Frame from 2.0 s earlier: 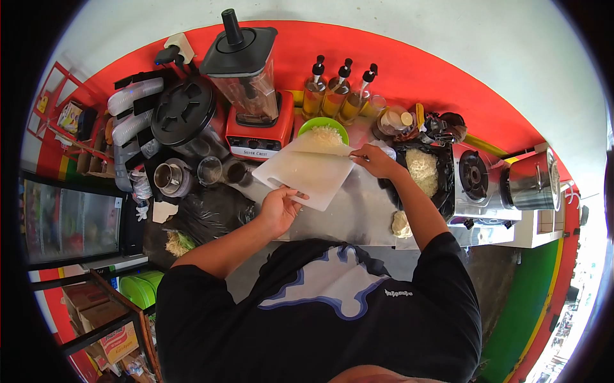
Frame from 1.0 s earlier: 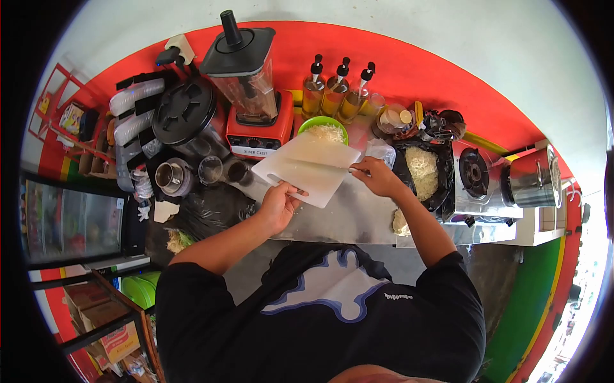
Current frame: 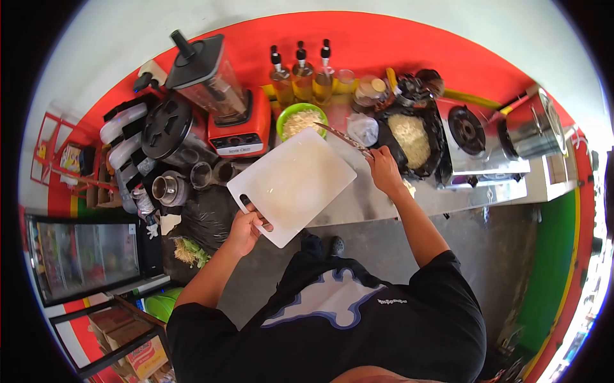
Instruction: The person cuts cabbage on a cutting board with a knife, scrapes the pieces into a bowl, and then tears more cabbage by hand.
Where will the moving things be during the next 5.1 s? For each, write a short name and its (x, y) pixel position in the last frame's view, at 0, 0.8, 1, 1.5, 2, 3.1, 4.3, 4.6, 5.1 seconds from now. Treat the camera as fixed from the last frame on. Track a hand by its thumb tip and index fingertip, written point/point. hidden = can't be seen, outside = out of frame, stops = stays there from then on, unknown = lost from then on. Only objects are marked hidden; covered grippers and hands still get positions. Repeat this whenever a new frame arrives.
white cutting board: (293, 187) (339, 198) (337, 193) (338, 198) stops
kitchen knife: (347, 140) (383, 192) (378, 187) (378, 202) stops
pale cabbage head: (410, 190) (410, 190) (410, 190) (402, 190) (398, 190) (390, 170) (369, 169) (378, 172) (368, 176)
left hand: (258, 219)/(268, 200) (304, 206)/(311, 200) (305, 196)/(307, 193) (312, 189)/(311, 183) (389, 195)/(389, 179) (380, 196)/(399, 187) (361, 188)/(358, 182) (363, 185)/(362, 179) (351, 192)/(360, 189)
right hand: (368, 156)/(371, 151) (386, 209)/(393, 208) (377, 207)/(384, 204) (390, 198)/(401, 193) (399, 200)/(418, 185) (416, 185)/(417, 157) (376, 192)/(382, 145) (371, 197)/(394, 162) (366, 201)/(384, 170)

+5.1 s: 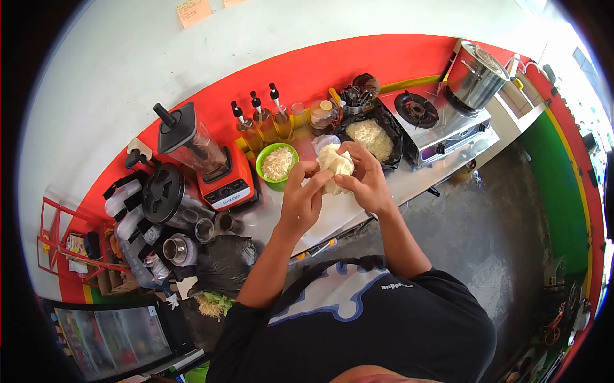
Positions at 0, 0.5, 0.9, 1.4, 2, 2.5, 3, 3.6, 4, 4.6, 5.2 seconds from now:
pale cabbage head: (335, 167) (342, 166) (332, 169) (334, 166) (321, 166) (326, 164) (338, 162) (331, 165) (328, 165) (327, 171) (325, 177)
left hand: (322, 176)/(326, 168) (328, 171)/(328, 156) (314, 166)/(320, 159) (317, 167)/(317, 151) (305, 178)/(304, 147) (307, 177)/(298, 146) (313, 169)/(308, 156) (302, 161)/(305, 153) (317, 155)/(312, 146) (321, 161)/(321, 159) (307, 158)/(307, 159)
right hand: (334, 176)/(339, 150) (344, 171)/(348, 148) (340, 168)/(341, 148) (341, 159)/(342, 139) (330, 159)/(329, 145) (336, 153)/(334, 140) (350, 157)/(347, 139) (341, 144)/(328, 143) (332, 143)/(325, 139) (324, 173)/(333, 138) (321, 173)/(333, 138)

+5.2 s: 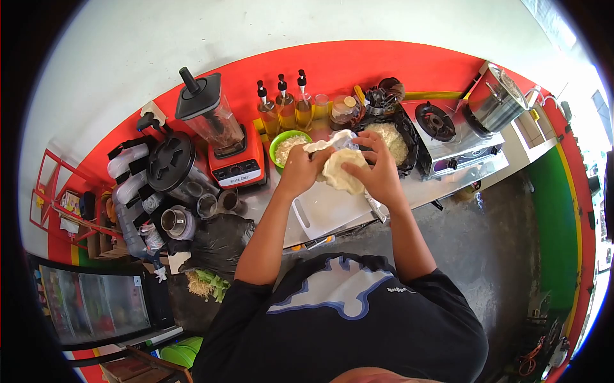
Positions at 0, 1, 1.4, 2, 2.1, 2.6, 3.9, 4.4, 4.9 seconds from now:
pale cabbage head: (346, 169) (350, 168) (360, 169) (367, 174) (365, 175) (368, 174) (385, 162) (381, 172) (383, 184)
left hand: (332, 147)/(331, 149) (334, 159)/(337, 147) (343, 187)/(347, 155) (355, 165)/(351, 154) (353, 164)/(350, 156) (353, 169)/(353, 164) (386, 198)/(373, 145) (369, 163)/(365, 155) (364, 160)/(360, 154)
right hand: (345, 165)/(361, 132) (348, 167)/(359, 146) (356, 172)/(366, 154) (360, 179)/(370, 159) (360, 181)/(369, 162) (363, 181)/(373, 166) (379, 167)/(400, 159) (379, 180)/(395, 171) (385, 188)/(400, 178)

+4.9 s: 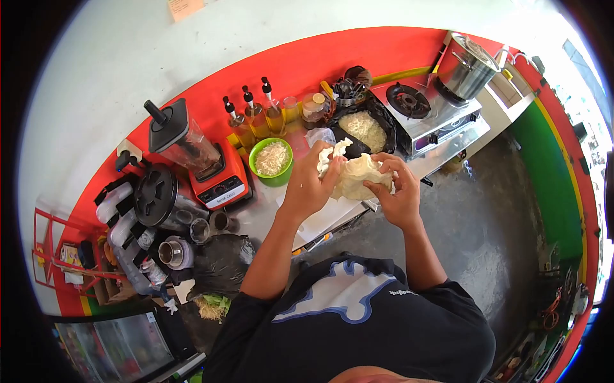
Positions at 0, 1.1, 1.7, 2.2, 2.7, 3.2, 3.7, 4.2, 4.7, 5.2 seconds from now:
kitchen knife: (370, 203) (370, 203) (370, 203) (370, 203) (370, 203) (370, 203) (370, 203) (370, 203) (352, 177) (336, 181)
pale cabbage head: (364, 176) (371, 181) (375, 176) (375, 176) (385, 183) (388, 184) (376, 175) (378, 179) stops
torn cabbage leaves: (332, 157) (341, 174) (332, 169) (338, 180) (359, 193) (365, 198) (326, 206) (322, 201) (309, 214) (308, 207)
left hand: (340, 157)/(335, 152) (359, 166)/(353, 164) (350, 163)/(343, 165) (360, 175)/(345, 177) (373, 182)/(366, 182) (370, 190)/(363, 192) (327, 202)/(321, 203) (323, 201)/(319, 191) (308, 219)/(305, 203) (322, 202)/(321, 196)
right hand: (366, 180)/(380, 167) (369, 180)/(380, 165) (381, 170)/(390, 157) (385, 162)/(385, 156) (392, 171)/(380, 172) (390, 181)/(379, 180) (379, 172)/(384, 170) (366, 195)/(367, 182) (360, 197)/(358, 184) (347, 205)/(349, 207)

